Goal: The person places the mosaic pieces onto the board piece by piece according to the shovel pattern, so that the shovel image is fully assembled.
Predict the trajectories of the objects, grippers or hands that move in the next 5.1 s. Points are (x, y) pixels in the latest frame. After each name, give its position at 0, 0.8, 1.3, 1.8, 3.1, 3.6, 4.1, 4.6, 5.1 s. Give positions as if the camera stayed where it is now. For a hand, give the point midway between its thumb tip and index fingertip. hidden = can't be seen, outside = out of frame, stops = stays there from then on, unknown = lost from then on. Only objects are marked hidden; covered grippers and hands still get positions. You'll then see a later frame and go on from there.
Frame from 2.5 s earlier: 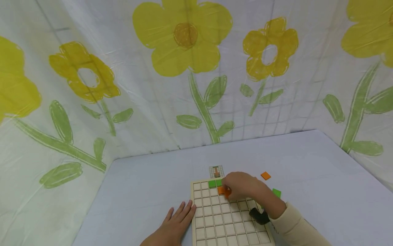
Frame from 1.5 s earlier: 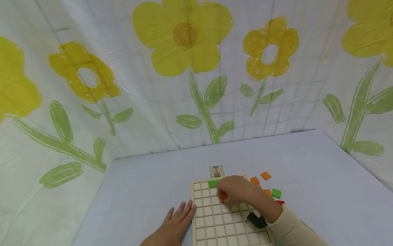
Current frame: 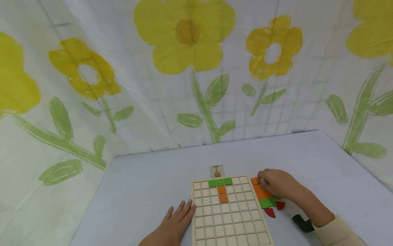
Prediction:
orange square tile: (264, 181) (264, 182) (268, 182) (269, 180) (252, 192) (240, 202) (228, 208) stops
right hand: (257, 184) (259, 184) (265, 185) (265, 185) (246, 196) (238, 205) (229, 213) (228, 215) (232, 224)

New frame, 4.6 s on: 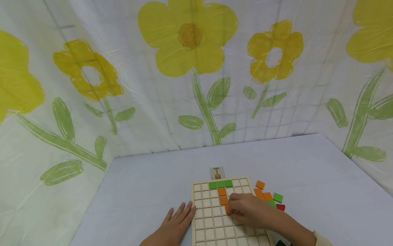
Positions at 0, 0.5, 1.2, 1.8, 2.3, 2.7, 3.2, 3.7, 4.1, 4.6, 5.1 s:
orange square tile: (260, 184) (260, 184) (260, 184) (261, 186) (265, 186) (264, 187) (262, 187) (254, 194) (244, 204) (235, 218) (230, 221)
right hand: (228, 217) (232, 226) (237, 226) (260, 191) (260, 191) (259, 191) (257, 191) (250, 198) (242, 210) (235, 223) (230, 228)

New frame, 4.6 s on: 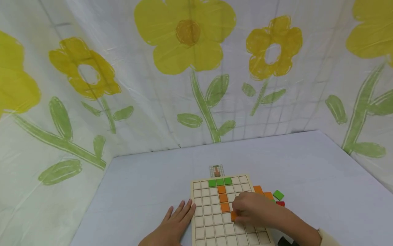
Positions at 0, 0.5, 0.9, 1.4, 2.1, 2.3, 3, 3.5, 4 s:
right hand: (235, 221) (230, 226) (235, 231) outside (235, 225) (245, 200) (255, 191) stops

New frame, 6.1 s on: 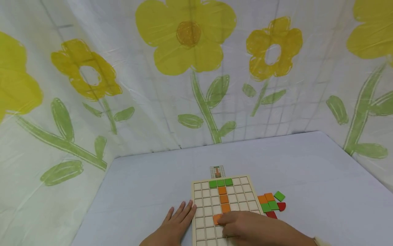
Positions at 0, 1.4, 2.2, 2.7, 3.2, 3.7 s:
orange square tile: (262, 200) (262, 200) (263, 199) (263, 202) (262, 203) (252, 206)
right hand: (226, 240) (225, 240) (262, 205) (261, 201) (260, 206) (249, 205)

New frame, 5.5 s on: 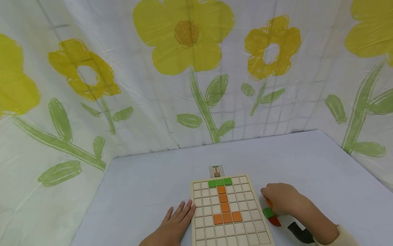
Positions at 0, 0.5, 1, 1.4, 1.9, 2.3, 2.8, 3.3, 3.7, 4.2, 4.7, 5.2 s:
orange square tile: (269, 202) (267, 202) (267, 202) (265, 198) (261, 193) (260, 191) (257, 187) (257, 186) (258, 185) (246, 196) (233, 211) (230, 212)
wooden grid board: (230, 213) (230, 213) (230, 213) (231, 209) (232, 205) (231, 201) (228, 198) stops
small shovel pattern card: (216, 171) (216, 171) (216, 171) (216, 169) (217, 166) (217, 165) (216, 161) stops
right hand: (267, 206) (267, 207) (266, 206) (264, 202) (256, 197) (256, 193) (255, 190) (256, 189) (256, 187) (243, 200) (231, 215) (233, 217)

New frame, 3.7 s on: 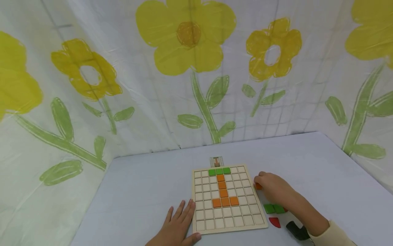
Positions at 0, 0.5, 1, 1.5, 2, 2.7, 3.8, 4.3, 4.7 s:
orange square tile: (259, 186) (246, 197) (233, 212) (230, 212) (227, 211) stops
green square tile: hidden (282, 195) (282, 195) (282, 195) (282, 195) (282, 195) (269, 194) (263, 192) (266, 194)
right hand: (256, 188) (243, 200) (231, 216) (233, 217) (233, 230) (241, 231) (263, 203) (258, 199) (262, 202)

